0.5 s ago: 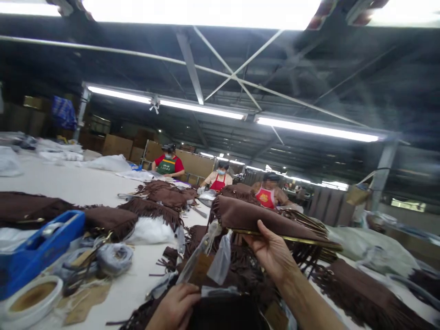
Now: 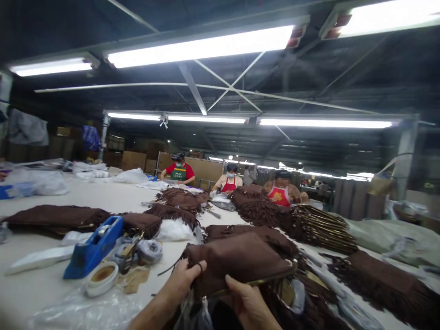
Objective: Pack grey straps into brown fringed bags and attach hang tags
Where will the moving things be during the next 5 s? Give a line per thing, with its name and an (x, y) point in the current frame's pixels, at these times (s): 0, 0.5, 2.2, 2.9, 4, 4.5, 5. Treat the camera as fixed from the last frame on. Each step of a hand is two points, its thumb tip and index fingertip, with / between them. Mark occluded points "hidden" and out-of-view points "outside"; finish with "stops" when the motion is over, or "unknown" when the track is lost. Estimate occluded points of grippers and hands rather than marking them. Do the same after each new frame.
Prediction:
brown fringed bag with gold zipper: (237, 263) (242, 293) (239, 304) (239, 304) (239, 304) (239, 304) (242, 306)
right hand: (228, 267)/(226, 258) (227, 294)/(220, 300) (138, 319)/(126, 329) (137, 325)/outside outside unknown

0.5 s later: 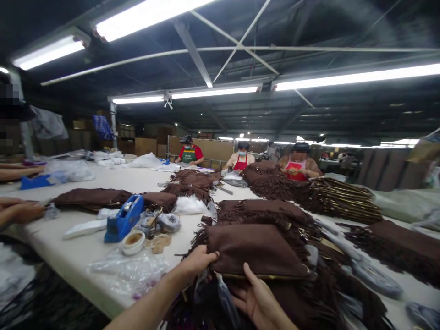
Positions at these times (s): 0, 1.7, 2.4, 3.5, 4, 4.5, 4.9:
brown fringed bag with gold zipper: (253, 252) (250, 260) (250, 260) (250, 260) (250, 260) (253, 262) (252, 252)
right hand: (238, 253)/(232, 257) (165, 269)/(156, 276) (164, 273)/(164, 278) outside unknown

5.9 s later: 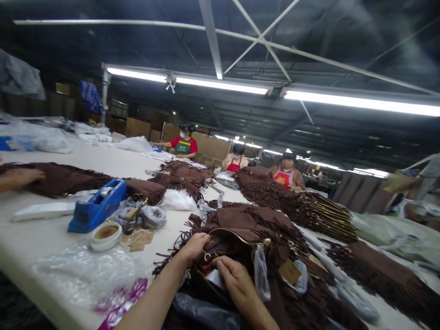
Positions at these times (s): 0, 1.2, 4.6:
left hand: (215, 236)/(208, 244) (211, 241)/(208, 248) (242, 208)/(238, 214)
right hand: (217, 260)/(211, 269) (215, 274)/(208, 268) unknown

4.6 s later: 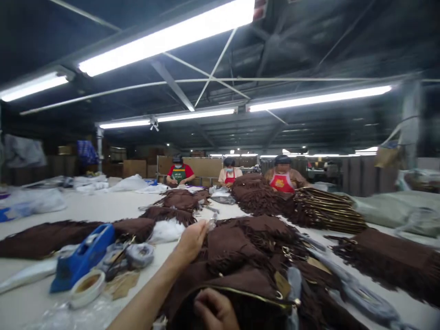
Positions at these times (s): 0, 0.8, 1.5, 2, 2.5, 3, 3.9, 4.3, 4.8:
coiled grey strap in plastic wrap: hidden (144, 310) (153, 318) (143, 316) (144, 317) (150, 312) stops
left hand: (210, 226)/(209, 233) (187, 291)/(195, 279) (175, 307)/(178, 318) (193, 301)/(202, 295) (182, 308)/(179, 323) (180, 296)/(179, 313) (177, 299)/(181, 309) (170, 307)/(179, 317) (172, 310)/(182, 318)

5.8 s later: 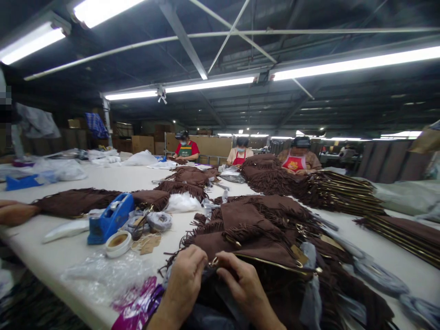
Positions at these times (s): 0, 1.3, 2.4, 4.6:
brown fringed bag with gold zipper: (256, 266) (256, 266) (253, 263) (237, 266)
left hand: (203, 257)/(207, 268) (221, 262)/(218, 270) (220, 264)/(222, 276) (208, 282)/(223, 287)
right hand: (219, 268)/(214, 261) (226, 262)/(223, 269) (224, 264)/(223, 278) unknown

